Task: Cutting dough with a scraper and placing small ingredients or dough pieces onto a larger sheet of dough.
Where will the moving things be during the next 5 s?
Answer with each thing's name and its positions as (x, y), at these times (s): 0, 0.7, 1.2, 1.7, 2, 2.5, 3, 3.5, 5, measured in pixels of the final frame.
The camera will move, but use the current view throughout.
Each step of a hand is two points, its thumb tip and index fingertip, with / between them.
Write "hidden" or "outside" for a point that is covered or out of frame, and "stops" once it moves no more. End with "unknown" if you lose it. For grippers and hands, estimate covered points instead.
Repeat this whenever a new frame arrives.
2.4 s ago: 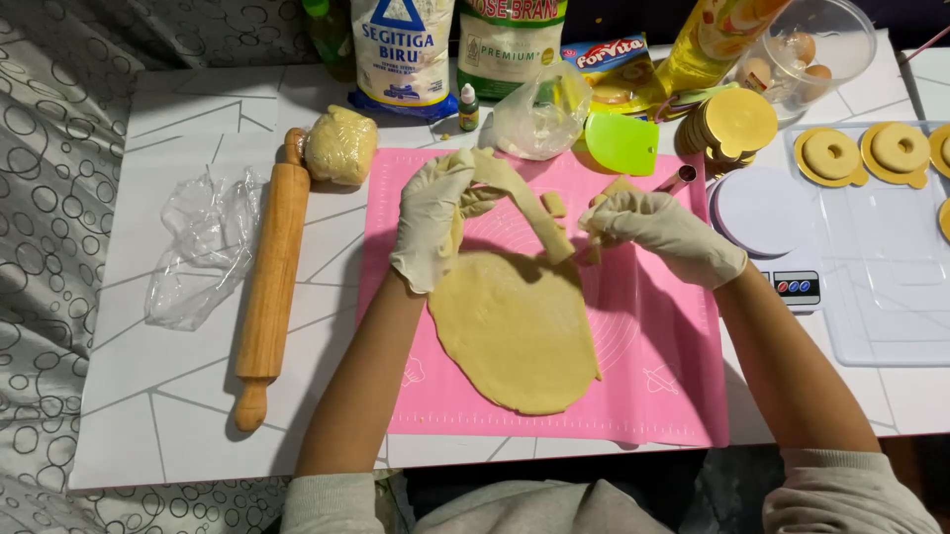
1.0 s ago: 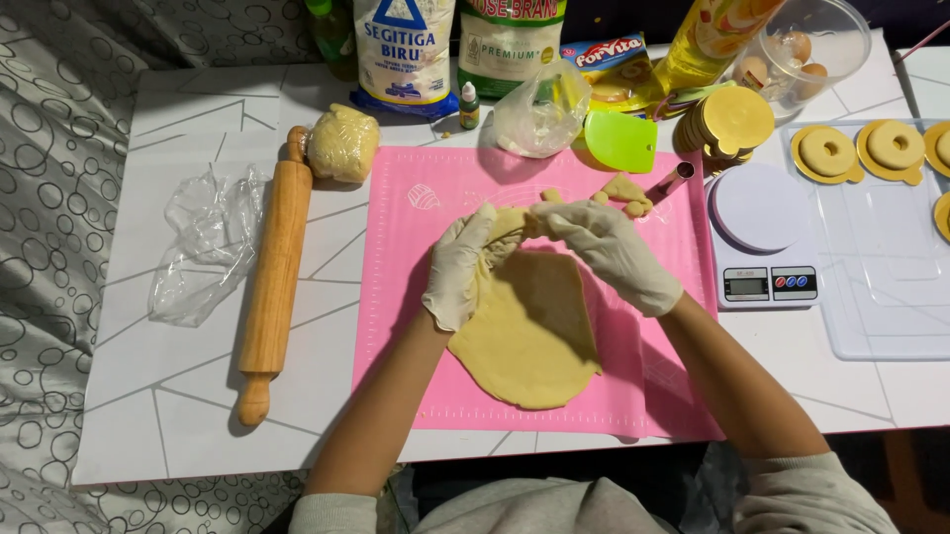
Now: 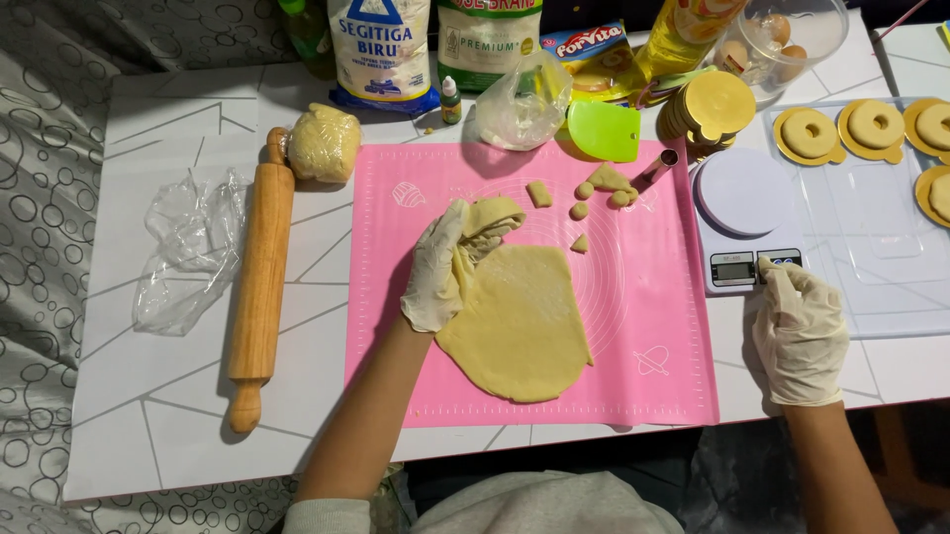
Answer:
long dough strip: (494, 212) (531, 249) (549, 246) (742, 173) (782, 165) (780, 160) (757, 185) (755, 186) (761, 176)
handful of dough scraps: (482, 237) (519, 268) (532, 264) (528, 275) (525, 274) (522, 273) (479, 271) (480, 269) (503, 283)
left hand: (456, 209)/(500, 209) (531, 237)/(532, 235) (532, 248)/(537, 227) (523, 248)/(553, 243) (522, 240)/(553, 243) (514, 239)/(549, 238) (486, 251)/(502, 259) (481, 245)/(500, 259) (530, 251)/(521, 265)
right hand: (774, 281)/(763, 265) (546, 295)/(556, 231) (570, 253)/(560, 209) (786, 149)/(783, 126) (856, 104)/(851, 88) (847, 109)/(847, 90) (773, 190)/(765, 182) (750, 170)/(765, 153) (588, 298)/(593, 301)

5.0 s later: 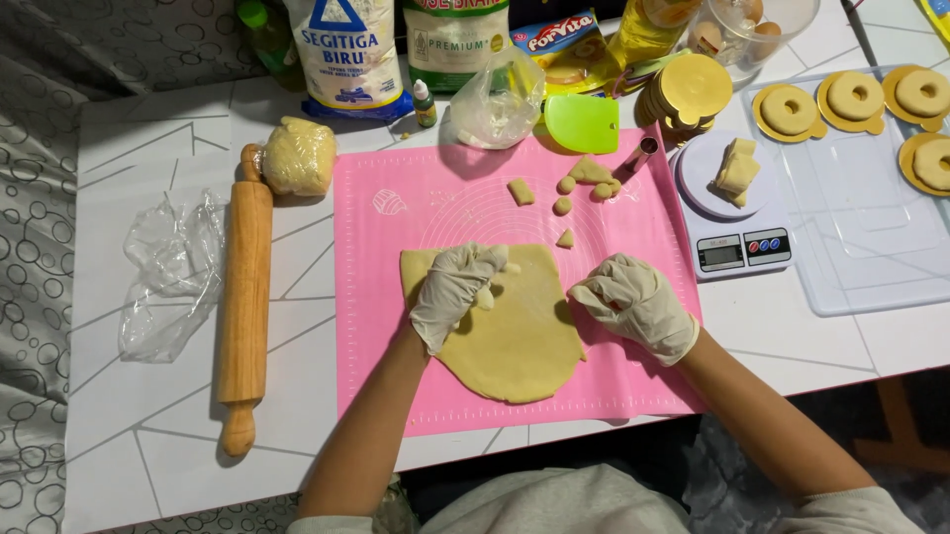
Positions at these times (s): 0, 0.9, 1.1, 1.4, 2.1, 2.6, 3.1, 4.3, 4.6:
green plastic dough scraper: (582, 123) (570, 119) (565, 116) (573, 123) (631, 257) (631, 257) (631, 257) (621, 252) (627, 262)
long dough strip: (736, 171) (736, 171) (736, 171) (736, 171) (736, 171) (737, 167) (699, 164) (487, 219) (489, 218)
handful of dough scraps: (488, 286) (492, 280) (488, 282) (490, 282) (495, 280) (495, 279) (498, 265) (423, 227) (426, 226)
left hand: (513, 252)/(506, 267) (511, 253)/(497, 269) (507, 250)/(489, 266) (507, 251)/(488, 267) (508, 248)/(496, 267) (509, 249)/(495, 267) (504, 244)/(517, 229) (445, 224)/(439, 219) (448, 225)/(441, 218)
right hand: (576, 295)/(582, 297) (585, 152)/(587, 100) (570, 154)/(585, 79) (577, 121)/(587, 93) (708, 189)/(715, 192) (757, 188)/(734, 181) (719, 133)/(715, 138) (603, 291)/(641, 222) (614, 258)/(627, 219)

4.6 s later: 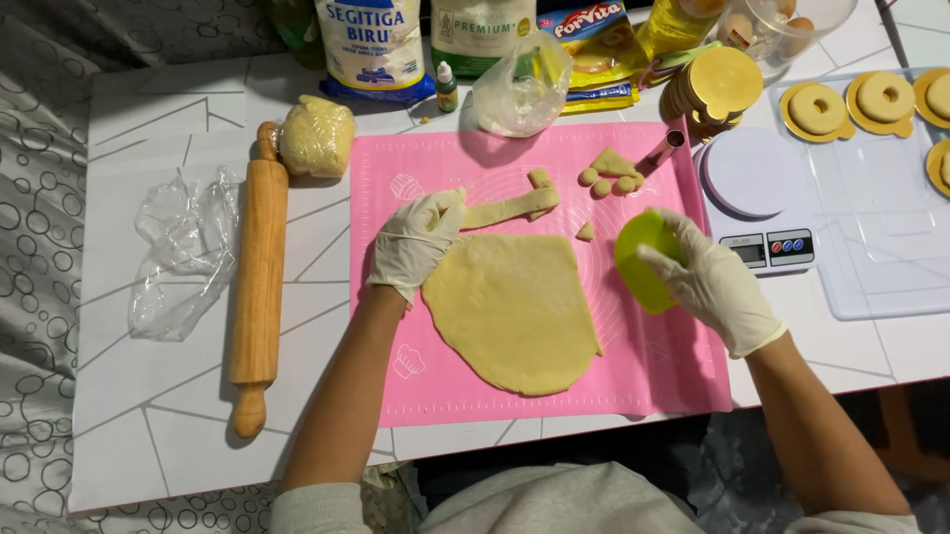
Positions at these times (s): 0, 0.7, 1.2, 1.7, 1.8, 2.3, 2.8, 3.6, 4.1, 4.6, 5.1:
green plastic dough scraper: (649, 260) (490, 166) (515, 152) (497, 176) (484, 170) (489, 184) (645, 245) (642, 256) stops
long dough strip: (509, 209) (471, 208) (482, 196) (494, 198) (496, 199) (507, 201) (507, 201) (506, 195) (691, 155) (757, 179) (757, 179)
handful of dough scraps: (442, 215) (442, 215) (419, 204) (421, 201) (418, 200) (413, 203) (410, 197) (427, 194) (438, 200) (437, 206) (435, 209)
left hand: (466, 215)/(458, 207) (457, 215)/(453, 206) (428, 195)/(425, 200) (433, 195)/(427, 197) (434, 194)/(428, 196) (427, 193)/(423, 195) (415, 189)/(417, 180) (441, 197)/(437, 173) (439, 205)/(440, 170) (443, 202)/(445, 173) (454, 209)/(446, 188)
right hand: (634, 254)/(649, 215) (500, 183)/(505, 183) (505, 165)/(485, 139) (510, 191)/(487, 165) (496, 182)/(474, 158) (510, 145)/(505, 154) (662, 241)/(645, 220) (533, 221)/(536, 189) (701, 171)/(708, 134) (884, 166)/(849, 181) (907, 176)/(852, 186)

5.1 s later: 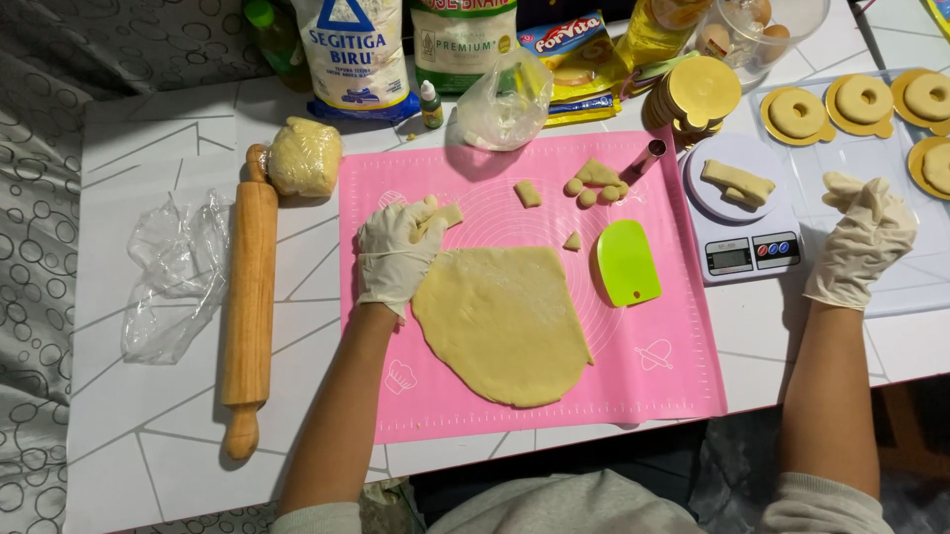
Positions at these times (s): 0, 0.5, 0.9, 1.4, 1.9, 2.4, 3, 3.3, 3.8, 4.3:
triangular dough piece: (597, 174) (597, 174) (594, 171) (594, 160) (747, 146) (754, 151) (754, 151) (750, 150) (711, 132) (581, 152)
left hand: (441, 221)/(434, 201) (440, 219)/(431, 197) (438, 212)/(434, 211) (437, 207)/(431, 223) (429, 206)/(424, 238) (446, 220)/(436, 202) (433, 214)/(432, 213) (434, 215)/(432, 211) (433, 218)/(431, 218) (441, 220)/(434, 202)
right hand: (885, 174)/(833, 185) (743, 186)/(708, 195) (608, 183)/(620, 173) (604, 168)/(605, 150) (821, 183)/(778, 132) (914, 172)/(852, 179) (814, 152)/(826, 165) (764, 153)/(777, 148) (739, 120)/(751, 132) (569, 153)/(578, 138)

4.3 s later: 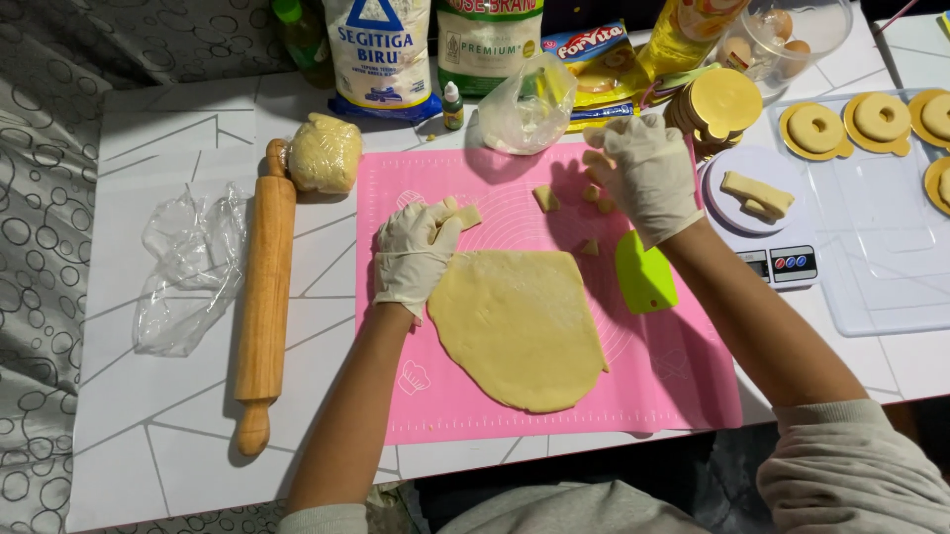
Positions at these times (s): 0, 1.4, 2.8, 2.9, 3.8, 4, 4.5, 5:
long dough strip: (757, 196) (757, 196) (757, 196) (753, 193) (749, 194) (750, 192) (509, 224) hidden
handful of dough scraps: (444, 218) (443, 218) (461, 220) (486, 215) (488, 219) (488, 218) (504, 236) (467, 193)
small rectangular dough piece: (545, 197) (545, 197) (545, 197) (758, 175) hidden hidden hidden hidden
short flat dough offcut: (466, 217) (465, 217) (483, 219) (508, 212) (565, 203) stops
left hand: (458, 223)/(451, 205) (453, 221)/(450, 217) (471, 220)/(470, 215) (500, 215)/(496, 218) (483, 217)/(491, 203) (480, 215)/(489, 201) (497, 187)/(542, 191) (448, 178)/(472, 166)
right hand: (586, 161)/(596, 147) (790, 151)/(805, 160) (793, 161)/(795, 176) (763, 170)/(761, 174) (752, 201)/(748, 186) (752, 209)/(761, 177) (519, 243)/(515, 208) (506, 110)/(514, 105)

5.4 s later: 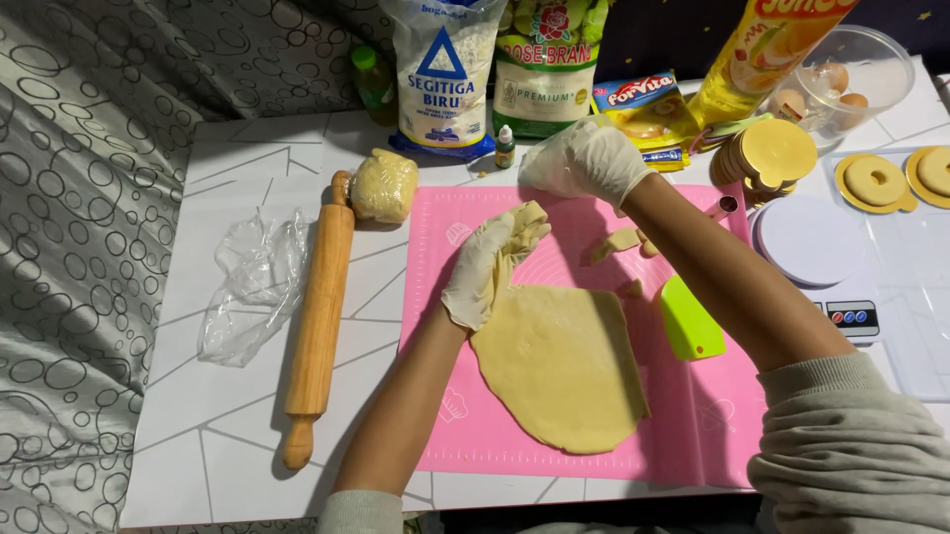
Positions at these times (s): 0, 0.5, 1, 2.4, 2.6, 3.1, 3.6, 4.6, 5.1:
handful of dough scraps: (525, 228) (523, 236) (532, 238) (533, 223) (512, 238) (507, 232) (511, 243) (535, 250) (514, 234)
left hand: (512, 218)/(531, 207) (499, 215)/(542, 211) (521, 219)/(545, 215) (500, 212)/(539, 237) (483, 214)/(532, 228) (498, 209)/(518, 201) (491, 206)/(536, 222) (535, 203)/(552, 221) (495, 209)/(513, 204)
right hand: (562, 169)/(566, 158) (595, 140)/(615, 159) (542, 214)/(546, 213) (536, 214)/(529, 217) (578, 154)/(577, 153) (566, 166)/(572, 163) (584, 142)/(596, 154) (532, 234)/(523, 224) (561, 267)/(551, 241)

